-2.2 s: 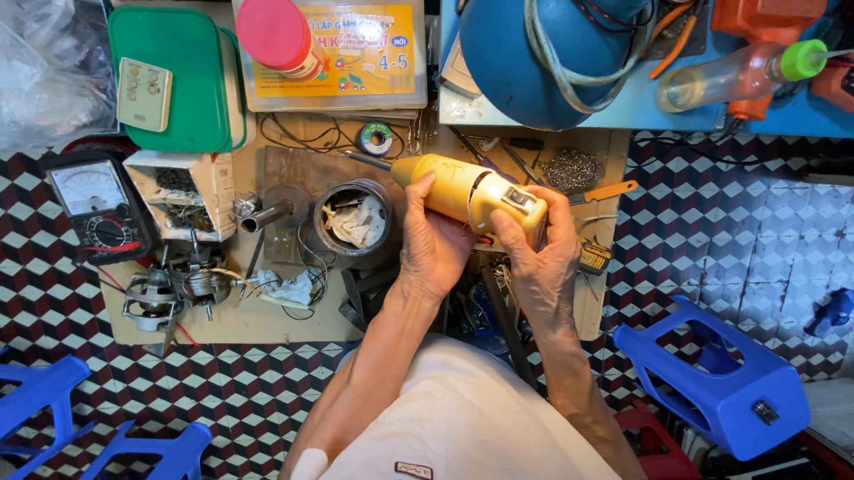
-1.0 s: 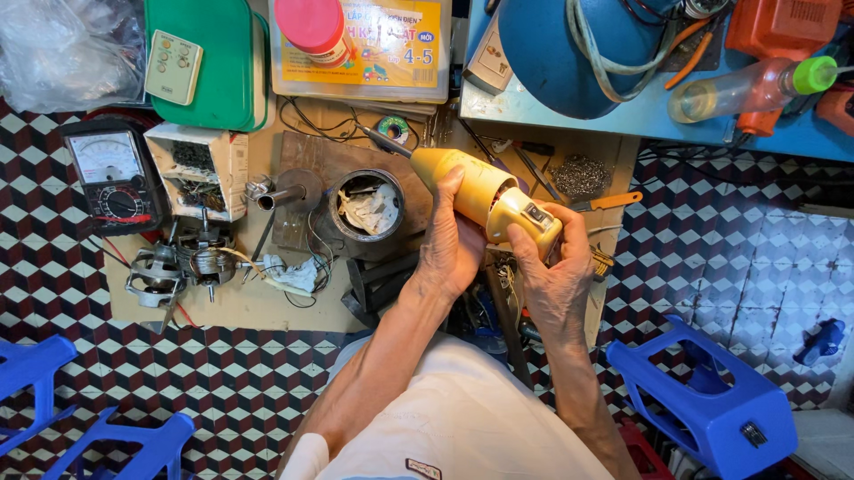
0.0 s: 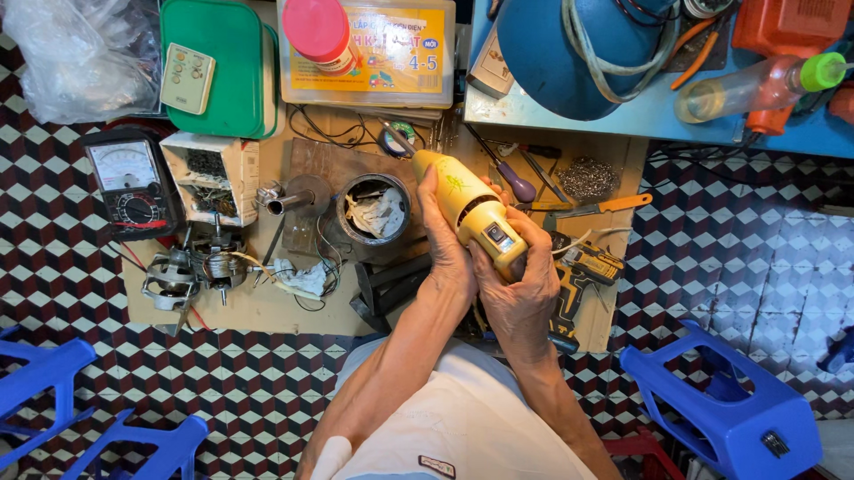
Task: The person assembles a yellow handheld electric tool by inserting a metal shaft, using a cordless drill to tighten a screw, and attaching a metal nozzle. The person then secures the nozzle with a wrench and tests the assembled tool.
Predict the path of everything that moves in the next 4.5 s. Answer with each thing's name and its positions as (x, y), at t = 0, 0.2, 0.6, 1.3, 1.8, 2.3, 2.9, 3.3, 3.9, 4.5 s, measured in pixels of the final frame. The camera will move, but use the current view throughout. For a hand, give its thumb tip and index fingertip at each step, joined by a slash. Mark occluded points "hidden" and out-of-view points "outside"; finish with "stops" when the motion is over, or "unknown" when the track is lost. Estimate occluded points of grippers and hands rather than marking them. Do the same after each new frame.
yellow handheld electric tool: (467, 203) (468, 200) (468, 199) (474, 192) (478, 186) (477, 186) (468, 185) (474, 189) (481, 169) (465, 180)
left hand: (424, 168)/(481, 182) (430, 170)/(486, 182) (433, 171)/(491, 184) (460, 170)/(490, 178) (467, 169)/(488, 170) (473, 169)/(490, 165) (450, 159)/(484, 169) (458, 164)/(484, 170) (475, 156)/(462, 150) (430, 159)/(471, 160)
right hand: (471, 244)/(511, 219) (473, 243)/(514, 219) (473, 242)/(514, 222) (486, 246)/(517, 231) (488, 247)/(517, 228) (493, 245)/(520, 228) (479, 232)/(511, 216) (483, 234)/(516, 218) (516, 210)/(517, 206) (476, 211)/(531, 163)

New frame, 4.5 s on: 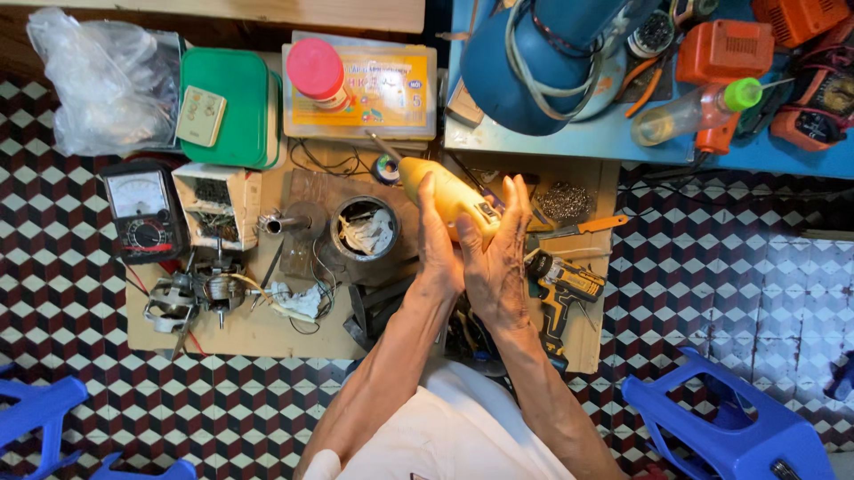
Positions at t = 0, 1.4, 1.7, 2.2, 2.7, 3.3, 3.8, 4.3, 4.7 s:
yellow handheld electric tool: (454, 196) (457, 229) (451, 236) (452, 242) (460, 242) (477, 245) (478, 247) (472, 256) (472, 254)
left hand: (422, 179)/(460, 181) (431, 191)/(470, 197) (429, 198)/(462, 205) (430, 203)/(471, 213) (438, 200)/(475, 213) (446, 205)/(484, 215) (450, 207)/(488, 219) (445, 214)/(492, 232) (443, 213)/(490, 223)
right hand: (462, 218)/(512, 178) (531, 118)/(530, 109) (520, 201)/(513, 190) (494, 233)/(492, 226) (483, 241)/(488, 229) (490, 250)/(495, 240) (486, 251)/(488, 243) (490, 252)/(494, 247) (487, 256)/(492, 249)

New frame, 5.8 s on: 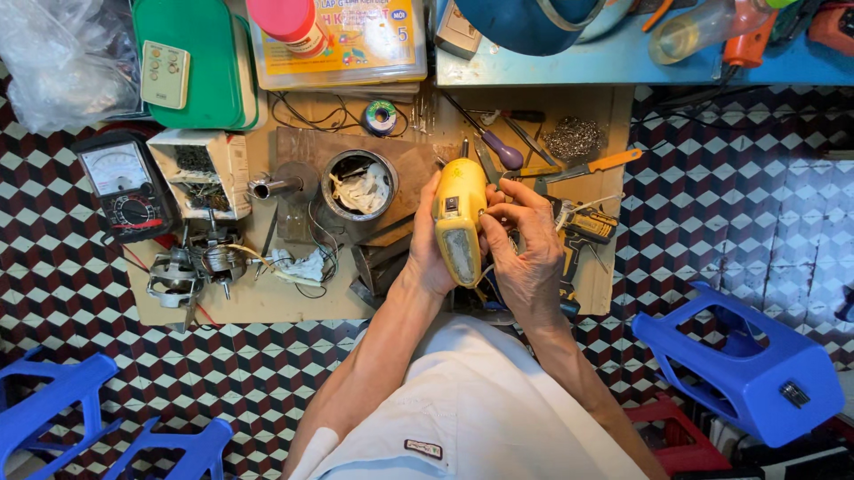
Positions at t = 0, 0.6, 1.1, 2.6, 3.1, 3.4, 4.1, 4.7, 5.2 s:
yellow handheld electric tool: (459, 213) (455, 214) (456, 209) (439, 194) (438, 195) (438, 196) (441, 199) (439, 195) (434, 194)
yellow and black cordless drill: (587, 229) (587, 229) (580, 241) (670, 357) (643, 344) (632, 338) (618, 331) (607, 334) (568, 350)
left hand: (432, 170)/(487, 185) (430, 172)/(478, 187) (433, 163)/(483, 183) (409, 153)/(453, 162) (411, 154)/(455, 165) (411, 155)/(453, 164) (415, 157)/(460, 168) (406, 154)/(456, 165) (399, 159)/(448, 164)
right hand: (486, 219)/(492, 207) (553, 224)/(545, 211) (551, 261)/(564, 254) (623, 364)/(628, 337) (593, 356)/(600, 335) (585, 354)/(590, 334) (571, 347)/(580, 329) (559, 356)/(578, 333) (514, 328)/(526, 292)

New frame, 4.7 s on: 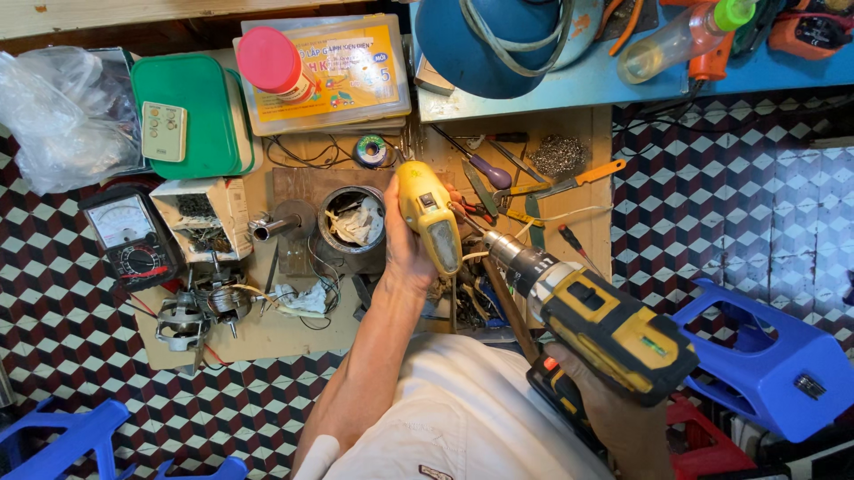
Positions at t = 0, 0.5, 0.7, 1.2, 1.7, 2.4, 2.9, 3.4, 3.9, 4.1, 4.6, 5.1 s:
yellow handheld electric tool: (427, 209) (424, 208) (422, 208) (419, 212) (422, 214) (425, 215) (429, 218) (430, 216) (433, 218) (433, 216) (455, 217) (436, 219)
yellow and black cordless drill: (600, 327) (565, 348) (556, 351) (548, 343) (544, 343) (551, 338) (549, 343) (546, 343) (550, 344) (553, 339) (612, 187) (594, 159)
left hand: (392, 174)/(441, 180) (385, 179)/(432, 179) (382, 180)/(429, 179) (381, 186)/(428, 184) (384, 187)/(433, 184) (388, 186)/(433, 188) (395, 188)/(438, 191) (395, 187)/(437, 192) (399, 189)/(438, 195) (400, 186)/(439, 192) (436, 189)/(464, 199) (437, 198)/(435, 206)
right hand: (559, 353)/(574, 329) (514, 331)/(521, 295) (515, 339)/(522, 301) (517, 334)/(522, 288) (514, 333)/(518, 285) (543, 348)/(542, 294) (547, 353)/(546, 295) (544, 358)/(549, 285) (545, 349)/(545, 291) (542, 350)/(541, 312) (577, 196)/(580, 173) (562, 166)/(563, 146)

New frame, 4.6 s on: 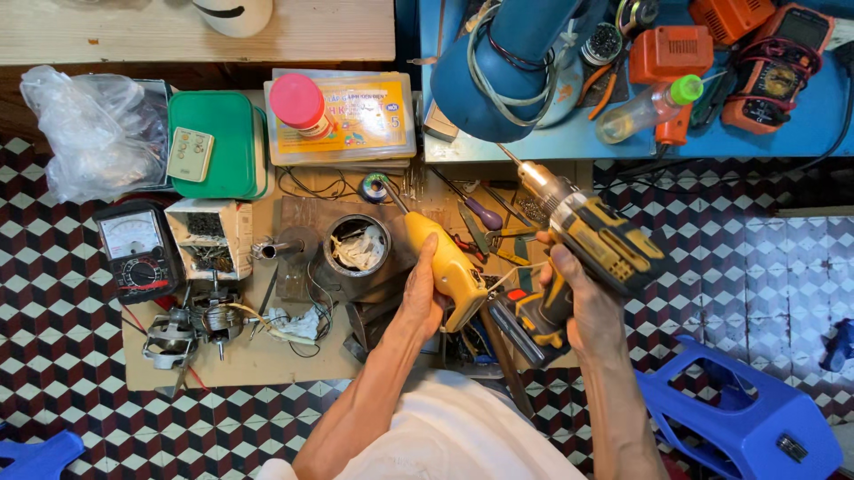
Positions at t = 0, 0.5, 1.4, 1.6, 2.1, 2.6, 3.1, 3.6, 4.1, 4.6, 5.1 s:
yellow handheld electric tool: (447, 264) (428, 265) (420, 265) (419, 266) (436, 274) stops
yellow and black cordless drill: (587, 247) (572, 223) (585, 223) (584, 228) (598, 278) (594, 308) (574, 409) (530, 403) (522, 399) (524, 396) (530, 395)
left hand: (430, 238)/(455, 249) (430, 246)/(426, 254) (422, 255)/(420, 272) (418, 259)/(413, 275) (444, 204)/(464, 206) (453, 210)/(470, 207) (460, 302)/(475, 303) (443, 292)/(447, 292) (447, 298)/(452, 289) (449, 301)/(448, 289) (452, 310)/(442, 290)
right hand: (558, 253)/(560, 233) (545, 226)/(546, 209) (559, 231)/(558, 215) (559, 233)/(559, 217) (569, 289)/(563, 266) (562, 327)/(561, 304) (543, 416)/(544, 409) (500, 410)/(503, 391) (490, 405)/(495, 384) (498, 401)/(499, 378) (505, 398)/(502, 378)

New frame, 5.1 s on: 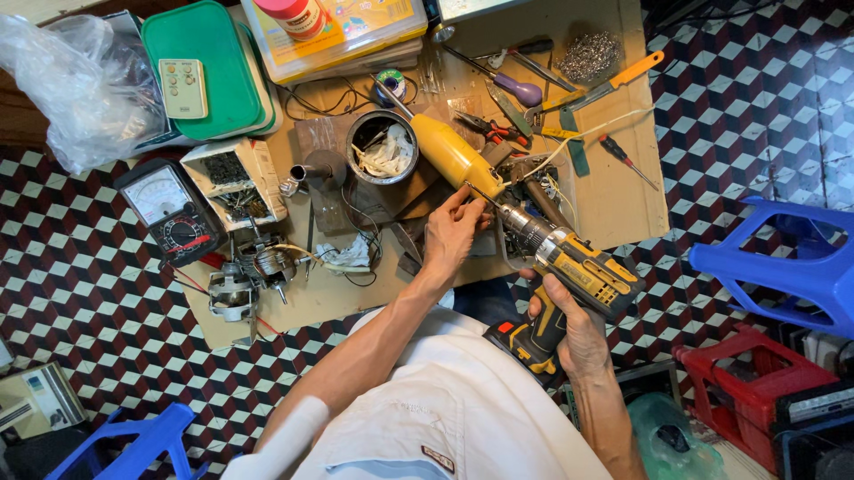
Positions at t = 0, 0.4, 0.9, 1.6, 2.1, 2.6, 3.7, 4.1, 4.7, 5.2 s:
left hand: (479, 202)/(466, 186) (478, 202)/(465, 184) (480, 203)/(463, 182) (442, 165)/(453, 180) (455, 152)/(459, 168) (455, 153)/(461, 169) stops

